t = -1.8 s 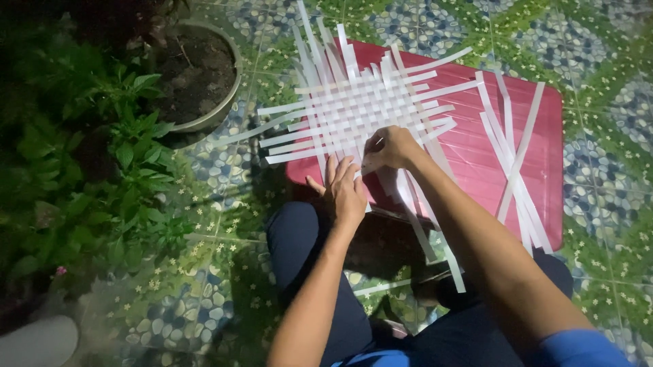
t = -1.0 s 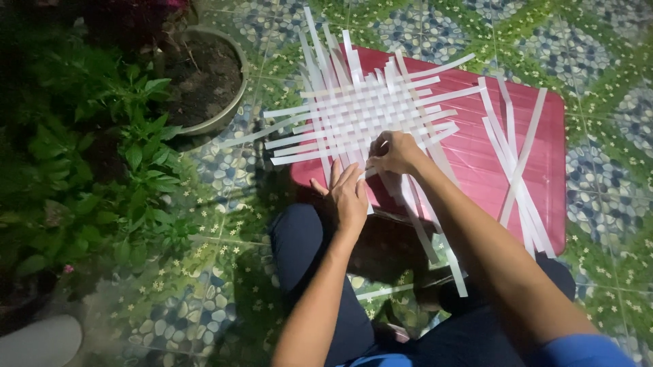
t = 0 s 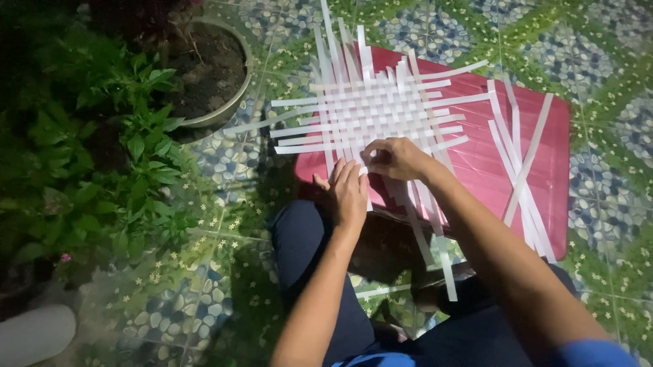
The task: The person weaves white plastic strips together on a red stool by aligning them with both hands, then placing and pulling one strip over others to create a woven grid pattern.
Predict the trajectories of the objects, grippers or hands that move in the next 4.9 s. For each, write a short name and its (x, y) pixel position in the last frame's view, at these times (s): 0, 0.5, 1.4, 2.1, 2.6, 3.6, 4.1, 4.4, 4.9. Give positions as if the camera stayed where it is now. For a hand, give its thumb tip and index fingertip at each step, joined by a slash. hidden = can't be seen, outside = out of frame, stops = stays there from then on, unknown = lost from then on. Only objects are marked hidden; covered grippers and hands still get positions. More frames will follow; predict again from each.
left hand: (365, 174)/(361, 166) (365, 177)/(365, 178) (360, 182)/(363, 186) (363, 178)/(364, 186) (361, 175)/(364, 180) (368, 181)/(372, 175) (374, 181)/(379, 170) (375, 181)/(378, 178) (375, 181)/(378, 182)
right hand: (367, 170)/(360, 158) (364, 169)/(359, 153) (367, 168)/(362, 159) (378, 164)/(368, 157) (387, 178)/(370, 164) (375, 170)/(367, 158) (374, 170)/(364, 152) (375, 161)/(367, 153) (378, 166)/(369, 160)

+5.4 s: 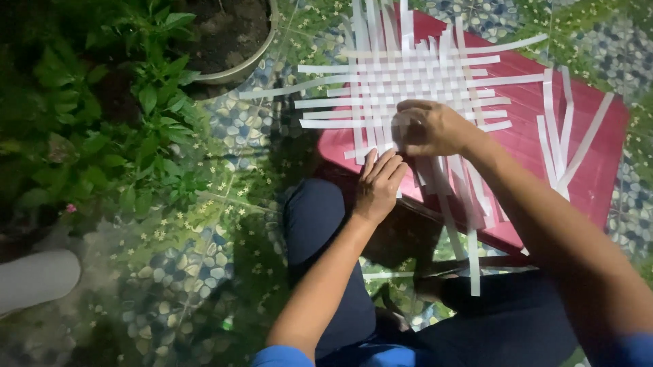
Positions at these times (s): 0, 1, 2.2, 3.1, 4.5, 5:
right hand: (406, 154)/(402, 119) (406, 148)/(400, 118) (401, 135)/(392, 129) (401, 143)/(397, 127) (415, 136)/(401, 120) (415, 139)/(402, 122)

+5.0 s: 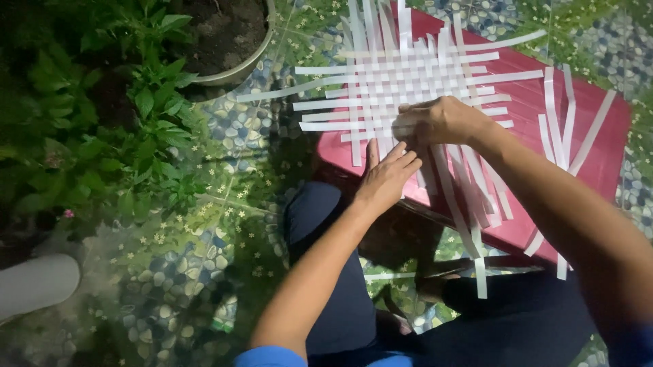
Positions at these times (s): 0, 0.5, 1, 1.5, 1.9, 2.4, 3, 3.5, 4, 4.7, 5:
left hand: (402, 173)/(419, 165) (406, 169)/(425, 156) (429, 174)/(437, 165) (428, 180)/(438, 173) (430, 180)/(441, 171) (430, 180)/(440, 173) (427, 178)/(440, 171) (427, 179)/(435, 173) (429, 177)/(439, 172) (430, 177)/(443, 169) (429, 180)/(431, 178)
right hand: (418, 140)/(403, 122) (433, 132)/(422, 113) (442, 131)/(422, 114) (438, 140)/(431, 134) (425, 120)/(440, 120) (439, 117)/(435, 113) (431, 121)/(433, 111) (442, 131)/(430, 114) (437, 140)/(424, 117) (436, 141)/(431, 120) (422, 134)/(418, 115)

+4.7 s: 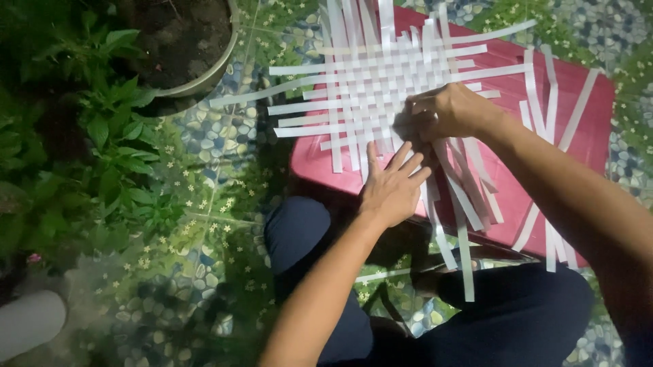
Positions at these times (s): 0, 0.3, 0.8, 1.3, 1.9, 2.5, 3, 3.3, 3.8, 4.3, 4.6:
left hand: (415, 184)/(428, 174) (415, 187)/(416, 184) (412, 193)/(405, 191) (411, 194)/(407, 192) (413, 191)/(411, 185) (417, 184)/(435, 154) (413, 188)/(439, 166) (415, 187)/(442, 167) (416, 188)/(435, 174) stops
right hand: (419, 143)/(411, 120) (402, 139)/(397, 119) (386, 142)/(385, 119) (383, 147)/(378, 125) (381, 143)/(376, 119) (439, 128)/(421, 115) (433, 133)/(419, 118) (431, 139)/(419, 119) (421, 137)/(412, 117) (418, 134)/(402, 108) (415, 142)/(399, 117)

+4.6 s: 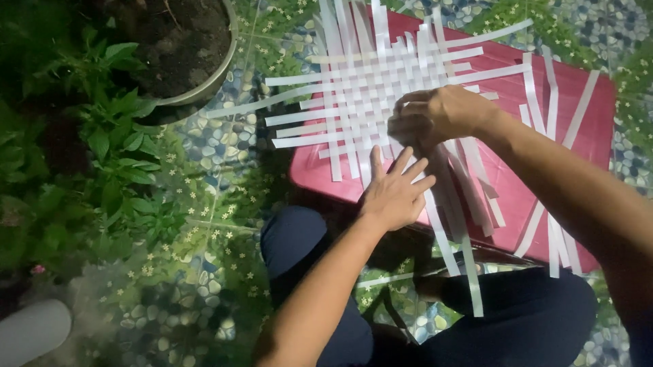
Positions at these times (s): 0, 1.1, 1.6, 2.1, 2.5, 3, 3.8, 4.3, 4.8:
woven mat of white plastic strips: (384, 92) (385, 90) (386, 90) (388, 92) (387, 92) (391, 91) (397, 86) (394, 96) (412, 107)
left hand: (416, 195)/(432, 182) (420, 195)/(420, 193) (425, 195)/(426, 192) (430, 194)/(436, 186) (421, 197)/(432, 184) (397, 205)/(390, 200) (393, 203)/(383, 194) (412, 204)/(400, 198) (452, 224)/(459, 193)
right hand: (415, 149)/(398, 124) (403, 144)/(398, 117) (354, 159)/(343, 129) (349, 143)/(341, 123) (336, 141)/(324, 110) (340, 131)/(336, 116) (333, 117)/(333, 102) (386, 138)/(380, 101) (471, 181)/(482, 161)

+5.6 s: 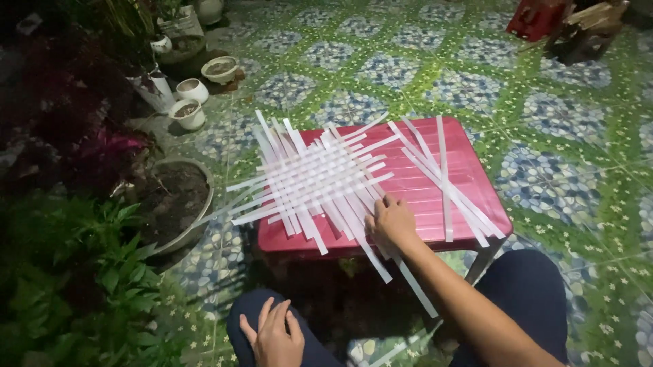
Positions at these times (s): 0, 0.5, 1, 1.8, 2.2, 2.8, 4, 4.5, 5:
woven mat of white plastic strips: (314, 175) (314, 175) (309, 172) (309, 169) (307, 166) (314, 162) (313, 175) stops
white plastic strip: (445, 177) (445, 177) (445, 177) (445, 177) (445, 177) (445, 177) (448, 188) (448, 188) (460, 166)
left hand: (288, 313)/(292, 307) (282, 319)/(286, 315) (300, 191)/(289, 164) (348, 186)/(341, 166) (346, 187)/(341, 165) (348, 185)/(344, 169) (252, 299)/(263, 296) (264, 300)/(273, 302) (266, 304)/(275, 305)
right hand: (365, 214)/(379, 208) (354, 190)/(375, 197) (362, 176)/(366, 163) (360, 165)/(362, 152) (352, 171)/(358, 154) (356, 190)/(354, 168) (446, 191)/(448, 186) (444, 192)/(449, 184) (461, 186)/(463, 184)

